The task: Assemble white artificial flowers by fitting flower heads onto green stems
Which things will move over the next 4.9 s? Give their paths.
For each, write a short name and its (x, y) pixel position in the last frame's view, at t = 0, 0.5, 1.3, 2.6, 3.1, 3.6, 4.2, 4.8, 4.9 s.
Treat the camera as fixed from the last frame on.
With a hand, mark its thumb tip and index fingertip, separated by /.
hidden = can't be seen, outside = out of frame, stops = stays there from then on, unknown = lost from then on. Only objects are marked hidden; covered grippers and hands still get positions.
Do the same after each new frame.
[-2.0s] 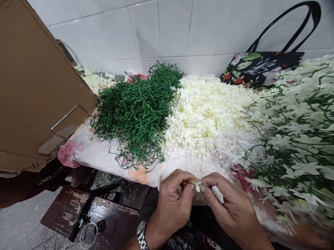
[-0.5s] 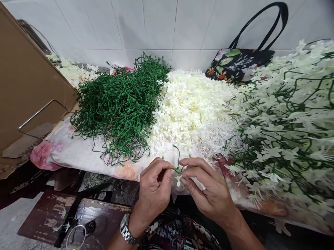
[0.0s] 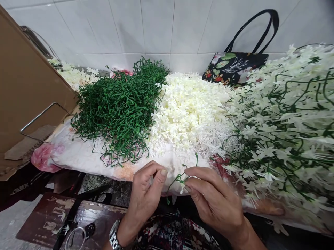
green branched stem: (181, 176) (175, 182) (172, 186) (170, 185) (170, 181) (170, 182) (171, 185) (173, 184) (173, 183)
white flower head: (184, 186) (172, 210) (171, 208) (184, 190) (182, 182) (182, 181) (183, 182) stops
left hand: (166, 168)/(168, 183) (183, 175)/(179, 180) (175, 179)/(172, 182) (176, 183)/(177, 190) (176, 178)/(178, 185) (175, 179)/(178, 186) (178, 181)/(182, 188) (178, 178)/(184, 188) (178, 178)/(184, 188)
right hand: (192, 184)/(184, 186) (186, 207)/(172, 208) (182, 207)/(171, 210) (188, 187)/(186, 191) (186, 181)/(183, 184) (184, 180)/(182, 183) (187, 183)/(183, 184) (188, 181)/(184, 182) (188, 181)/(184, 182)

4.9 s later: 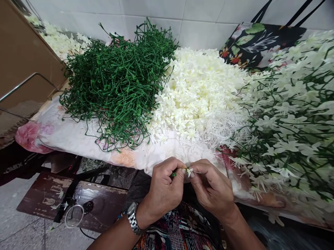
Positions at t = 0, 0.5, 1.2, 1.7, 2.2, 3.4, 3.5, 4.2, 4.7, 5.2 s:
green branched stem: (175, 173) (175, 171) (175, 177) (177, 183) (179, 185) (169, 160) (168, 159) (148, 152) (169, 163) (172, 163)
white flower head: (189, 172) (189, 171) (192, 175) (191, 175) (182, 167) (156, 167) (155, 165) (136, 162) (152, 170) (157, 174)
white flower head: hidden hidden hidden hidden hidden hidden hidden hidden (180, 158) (190, 170)
left hand: (182, 168)/(187, 178) (183, 168)/(186, 176) (182, 172)/(188, 179) (184, 174)/(191, 182) (190, 171)/(178, 170) (180, 156)/(173, 159) (178, 156)/(172, 159) (156, 147)/(154, 151) (175, 158)/(175, 164) (173, 160)/(176, 165)
right hand: (193, 171)/(189, 173) (193, 170)/(188, 172) (200, 179)/(199, 179) (196, 176)/(193, 180) (207, 177)/(204, 177) (194, 143)/(195, 152) (197, 145)/(196, 153) (166, 141)/(162, 149) (184, 157)/(185, 162) (193, 167)/(191, 174)

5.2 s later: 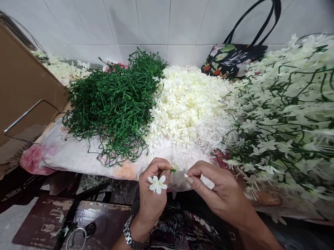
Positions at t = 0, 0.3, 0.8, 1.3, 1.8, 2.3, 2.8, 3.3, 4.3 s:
green branched stem: (170, 172) (171, 185) (173, 186) (177, 196) (172, 177) (170, 179) (169, 180) (169, 181) (171, 184)
white flower head: (158, 184) (169, 201) (161, 198) (170, 211) (157, 179) (155, 189) (157, 193) stops
white flower head: (187, 176) (181, 174) (182, 172) (183, 178) (181, 174) (176, 170) (174, 169) (174, 170) (174, 174)
left hand: (171, 169)/(174, 173) (176, 177)/(183, 183) (176, 179)/(180, 186) (180, 188)/(188, 194) (178, 173)/(176, 178) (171, 173)/(174, 179) (170, 175)/(175, 182) (174, 176)/(177, 183) (172, 180)/(178, 189)
right hand: (189, 173)/(188, 180) (184, 174)/(184, 180) (187, 177)/(179, 167) (186, 180)/(184, 183) (188, 173)/(180, 174) (184, 171)/(180, 176) (182, 172)/(176, 176) (185, 172)/(176, 174) (184, 176)/(175, 182)

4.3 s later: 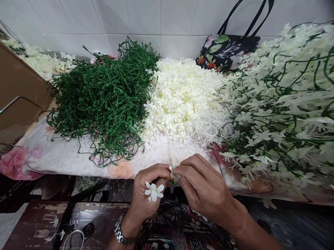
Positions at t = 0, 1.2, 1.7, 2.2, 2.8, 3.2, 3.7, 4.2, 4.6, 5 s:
green branched stem: (169, 181) (169, 184) (176, 187) (175, 183) (176, 181) (177, 180) (174, 180) (176, 176) (179, 173) (180, 176)
white flower head: (154, 191) (155, 191) (161, 195) (164, 196) (163, 198) (170, 195) (177, 192) (176, 189) (173, 190) (177, 192)
white flower head: (172, 171) (173, 172) (178, 177) (180, 176) (186, 181) (185, 179) (187, 174) (184, 172) stops
left hand: (170, 176)/(176, 185) (171, 177)/(177, 184) (178, 181)/(185, 189) (174, 180)/(182, 187) (172, 179)/(178, 186) (173, 180)/(180, 184) (179, 176)/(183, 182) (179, 171)/(181, 180) (177, 173)/(181, 178) (180, 174)/(185, 178)
right hand: (182, 172)/(173, 178) (180, 178)/(174, 169) (180, 178)/(176, 175) (186, 171)/(184, 176) (189, 178)/(189, 184) (189, 176)/(187, 181) (187, 172)/(186, 177) (185, 171)/(183, 175) (195, 173)/(194, 171) (191, 172)/(187, 174)

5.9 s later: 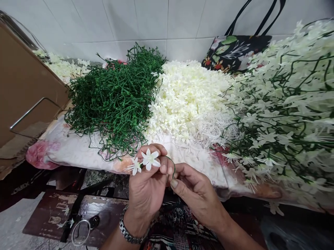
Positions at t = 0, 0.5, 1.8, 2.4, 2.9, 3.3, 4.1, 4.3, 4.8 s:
green branched stem: (170, 163) (168, 164) (176, 164) (176, 181) (165, 158) (156, 156) (173, 154) (172, 150) (159, 122)
white flower head: (150, 160) (152, 155) (160, 183) (157, 191) (155, 197) (155, 193) (172, 195) (173, 190) hidden
thin white stamen: hidden hidden hidden hidden hidden (185, 148) (188, 154) (191, 147) (196, 153)
left hand: (165, 159)/(155, 156) (164, 161)/(159, 151) (146, 162)/(149, 145) (174, 180)/(186, 172) (165, 160)/(166, 165) (163, 151)/(160, 155) (186, 155)/(185, 156) (184, 151)/(182, 155) (168, 125)/(169, 123)
right hand: (169, 179)/(170, 180) (173, 172)/(171, 178) (188, 173)/(177, 174) (180, 179)/(171, 182) (188, 144)/(185, 148) (188, 147)/(186, 153) (192, 150)/(191, 154) (196, 148)/(193, 152) (199, 153)/(197, 159)

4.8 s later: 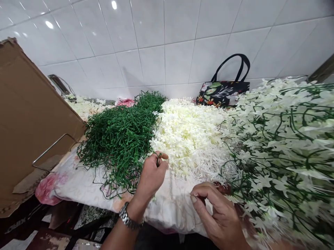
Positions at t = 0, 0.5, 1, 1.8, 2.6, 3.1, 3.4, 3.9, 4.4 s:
green branched stem: (158, 159) (169, 150) (151, 158) (150, 196) (154, 203) (157, 211) (162, 217) (158, 210) (164, 214)
white flower head: hidden hidden hidden hidden (162, 248) hidden hidden hidden outside
white flower head: hidden hidden hidden (174, 192) (181, 199) (183, 202) (185, 202) (183, 201) (188, 200)
thin white stamen: (193, 196) (188, 196) (187, 198) (186, 201) (185, 199) (187, 200) (187, 200) (188, 201) (191, 200)
left hand: (166, 162)/(168, 160) (167, 154)/(174, 154) (166, 152)/(167, 154) (176, 188)/(173, 191) (182, 197)/(181, 200) (181, 200)/(184, 210) (181, 204)/(188, 209) (182, 202)/(183, 213) (181, 207)/(187, 209)
right hand: (196, 196)/(194, 203) (193, 197)/(186, 199) (198, 244)/outside (191, 199)/(189, 202) (186, 197)/(183, 200) (187, 199)/(185, 204) (190, 201)/(188, 205) (187, 206)/(184, 198) (192, 200)/(191, 205)

